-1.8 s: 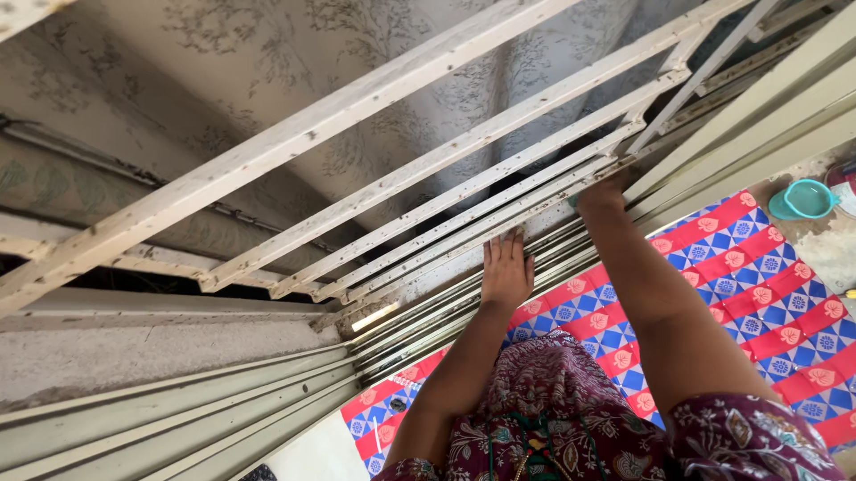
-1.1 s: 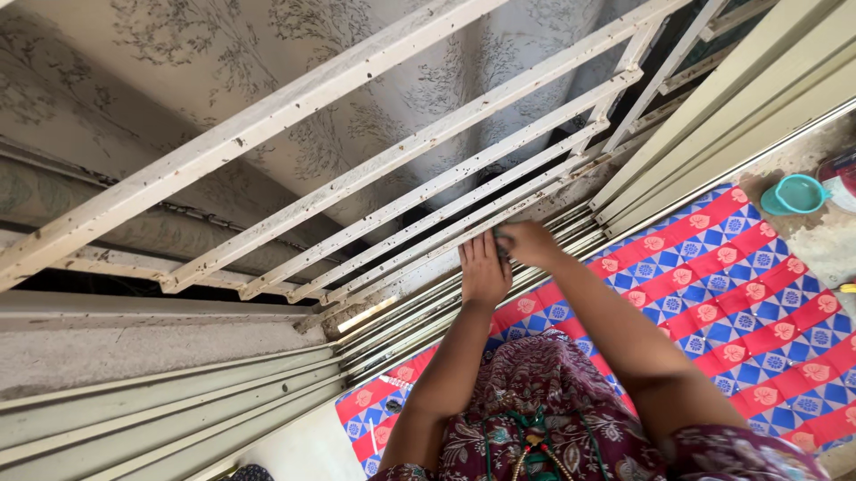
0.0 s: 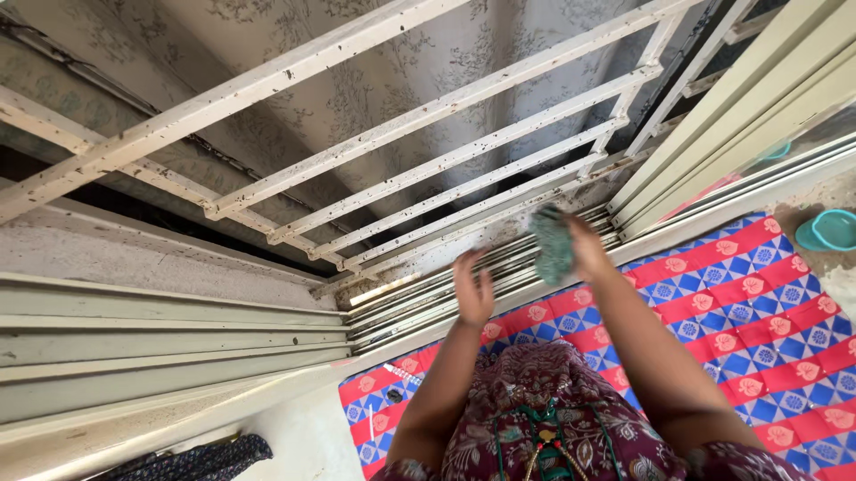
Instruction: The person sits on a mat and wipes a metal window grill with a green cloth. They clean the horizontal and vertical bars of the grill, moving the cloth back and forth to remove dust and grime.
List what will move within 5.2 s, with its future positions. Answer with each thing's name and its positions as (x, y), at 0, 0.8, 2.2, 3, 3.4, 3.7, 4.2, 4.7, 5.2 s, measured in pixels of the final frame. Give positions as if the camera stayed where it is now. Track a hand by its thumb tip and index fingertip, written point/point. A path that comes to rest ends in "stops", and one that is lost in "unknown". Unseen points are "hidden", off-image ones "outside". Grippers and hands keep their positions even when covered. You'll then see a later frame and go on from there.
green cloth: (551, 243) outside (471, 265) (522, 281) (533, 293) (577, 291) (660, 255) (617, 263) (533, 280)
left hand: (485, 269)/(482, 253) (338, 420)/(316, 423) (443, 291)/(426, 267) (461, 293)/(452, 271) (493, 310)/(498, 289) (515, 301)/(515, 276) (499, 270)/(494, 252) (498, 262)/(482, 237) (437, 270)/(442, 262)
right hand: (566, 218)/(552, 218) (347, 409)/(343, 402) (454, 303)/(454, 291) (562, 255)/(545, 249) (567, 290)/(568, 277) (622, 293)/(606, 268) (591, 246)/(593, 241) (556, 265)/(552, 261) (535, 259)/(530, 242)

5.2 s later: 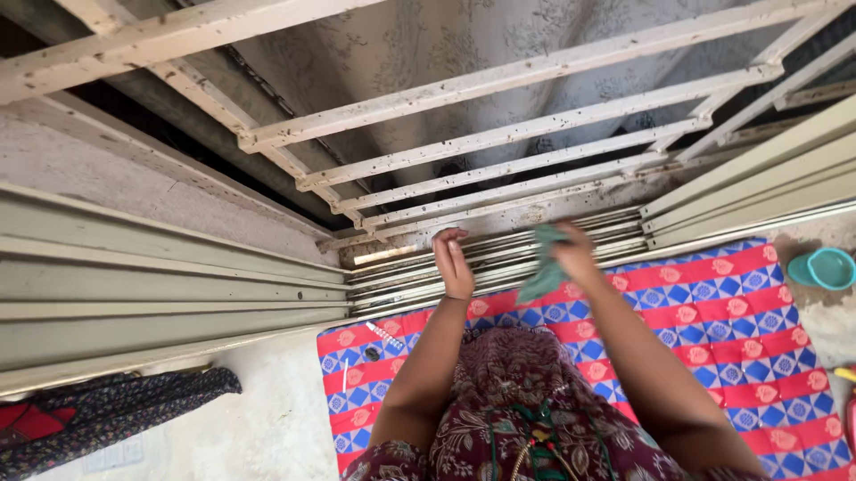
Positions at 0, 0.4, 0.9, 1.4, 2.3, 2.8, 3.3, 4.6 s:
green cloth: (544, 266) (624, 262) (555, 255) (488, 273) (304, 376) (514, 294) (536, 278) (425, 285)
left hand: (453, 240)/(459, 232) (445, 248)/(446, 243) (463, 260)/(463, 248) (403, 275)/(407, 270) (281, 388)/(270, 392) (376, 323)/(355, 319) (415, 273)/(409, 281) (375, 312)/(348, 309)
right hand: (551, 245)/(548, 227) (575, 245)/(582, 240) (486, 260)/(487, 260) (435, 292)/(422, 276) (319, 388)/(309, 380) (488, 269)/(482, 257) (477, 273)/(477, 259) (383, 275)/(381, 267)

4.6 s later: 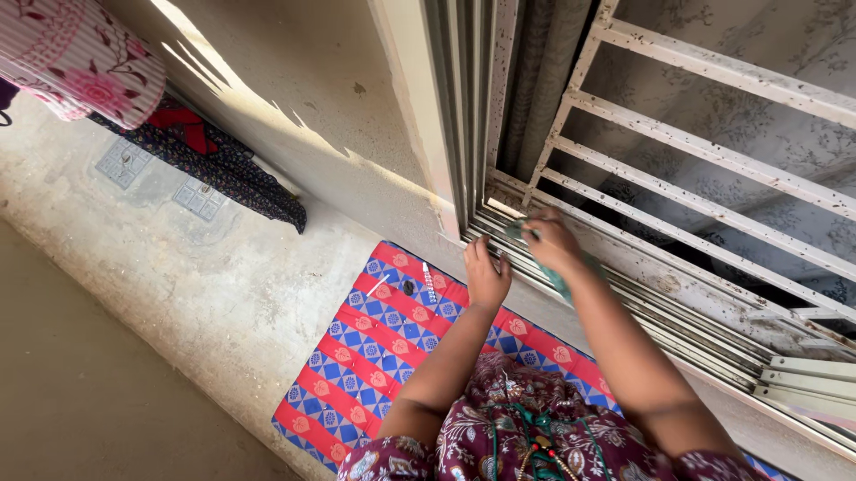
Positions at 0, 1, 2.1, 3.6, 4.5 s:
green cloth: (551, 271) (553, 244) (545, 271) (682, 361) (713, 362)
left hand: (504, 258)/(487, 238) (507, 264)/(484, 235) (511, 265)/(482, 231) (572, 284)/(561, 266) (631, 294)/(626, 296)
right hand: (525, 236)/(526, 229) (487, 213)/(488, 212) (545, 245)/(543, 243) (682, 332)/(687, 315) (658, 304)/(658, 291)

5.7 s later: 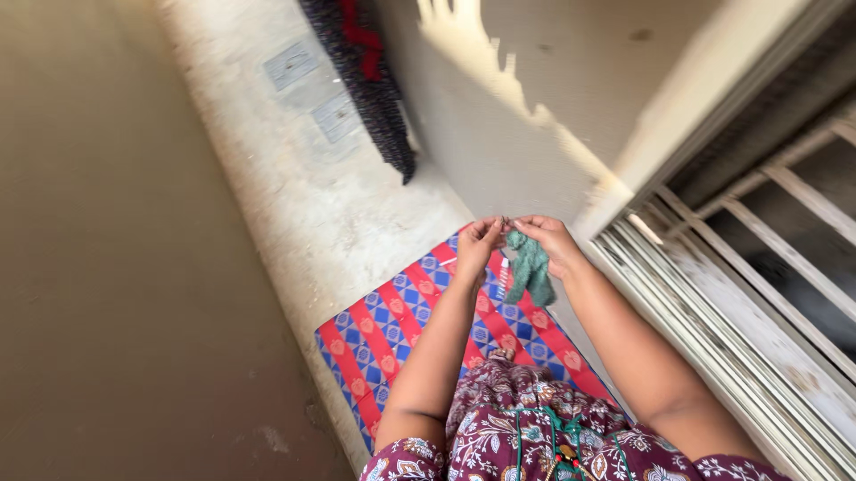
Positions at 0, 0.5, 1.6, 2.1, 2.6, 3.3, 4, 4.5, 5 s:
green cloth: (527, 267) (447, 198) (726, 430) outside (766, 466) (761, 462) (766, 466) (756, 462) (736, 457)
left hand: (498, 223)/(504, 220) (402, 179)/(381, 174) (669, 326)/(669, 308) (726, 368)/(694, 346) (695, 354)/(688, 350) (689, 325)/(679, 322) (705, 361)/(686, 351) (698, 349)/(690, 349) (700, 336)/(693, 332)
right hand: (519, 222)/(514, 222) (438, 171)/(440, 149) (790, 405)/(777, 401) (783, 429)/(790, 419) (774, 442)/(777, 439) (783, 422)/(789, 416) (733, 407)/(729, 368) (775, 436)/(784, 421) (749, 406)/(758, 409)

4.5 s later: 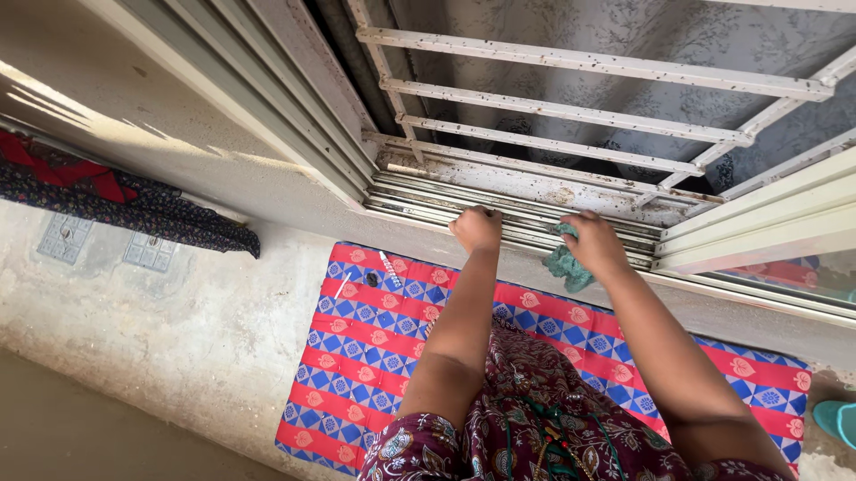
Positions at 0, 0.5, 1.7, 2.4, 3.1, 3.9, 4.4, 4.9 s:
green cloth: (567, 263) (559, 270) (550, 268) (552, 265) (573, 258) (569, 260) (511, 250) (542, 251)
left hand: (492, 214)/(489, 218) (481, 206)/(477, 206) (478, 215)/(472, 214) (479, 216)/(473, 215) (474, 212)/(468, 208) (467, 216)/(467, 213) stops
right hand: (564, 236)/(562, 221) (542, 228)/(548, 225) (536, 225)/(529, 224) (542, 230)/(543, 223) (531, 226)/(524, 223) (523, 225)/(516, 223) (510, 218)/(512, 212) (496, 227)/(492, 220)

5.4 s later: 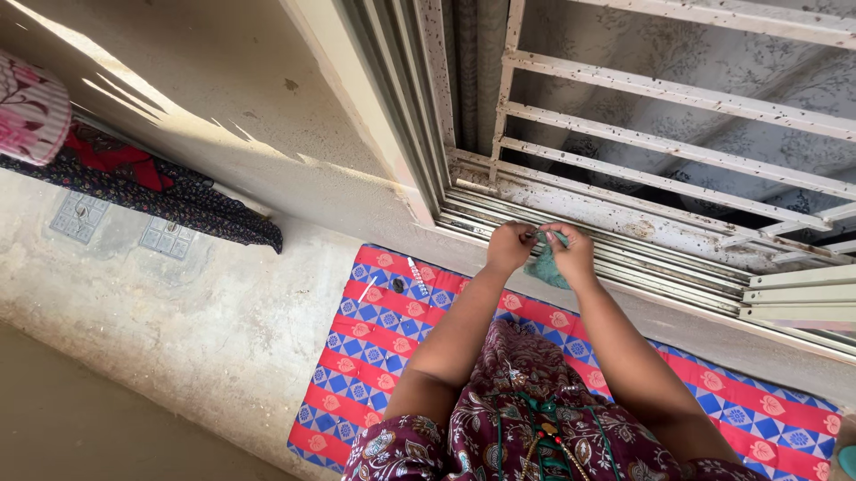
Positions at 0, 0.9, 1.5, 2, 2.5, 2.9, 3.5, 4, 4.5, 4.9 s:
green cloth: (546, 265) (349, 260) (291, 270) (296, 260) (323, 250) (369, 269) (414, 250) (559, 265) (718, 261) (666, 270)
left hand: (535, 239)/(534, 229) (295, 252)/(294, 246) (244, 252)/(188, 258) (241, 248)/(243, 252) (271, 233)/(241, 226) (263, 233)/(229, 232) (327, 218)/(329, 218) (522, 267)/(509, 242) (525, 234)/(515, 225) (542, 238)/(540, 221)
right hand: (546, 234)/(542, 231) (316, 250)/(309, 236) (270, 248)/(250, 242) (262, 256)/(258, 247) (316, 250)/(311, 243) (326, 259)/(313, 238) (425, 253)/(420, 232) (568, 258)/(567, 241) (727, 256)/(745, 253) (584, 245)/(584, 227)

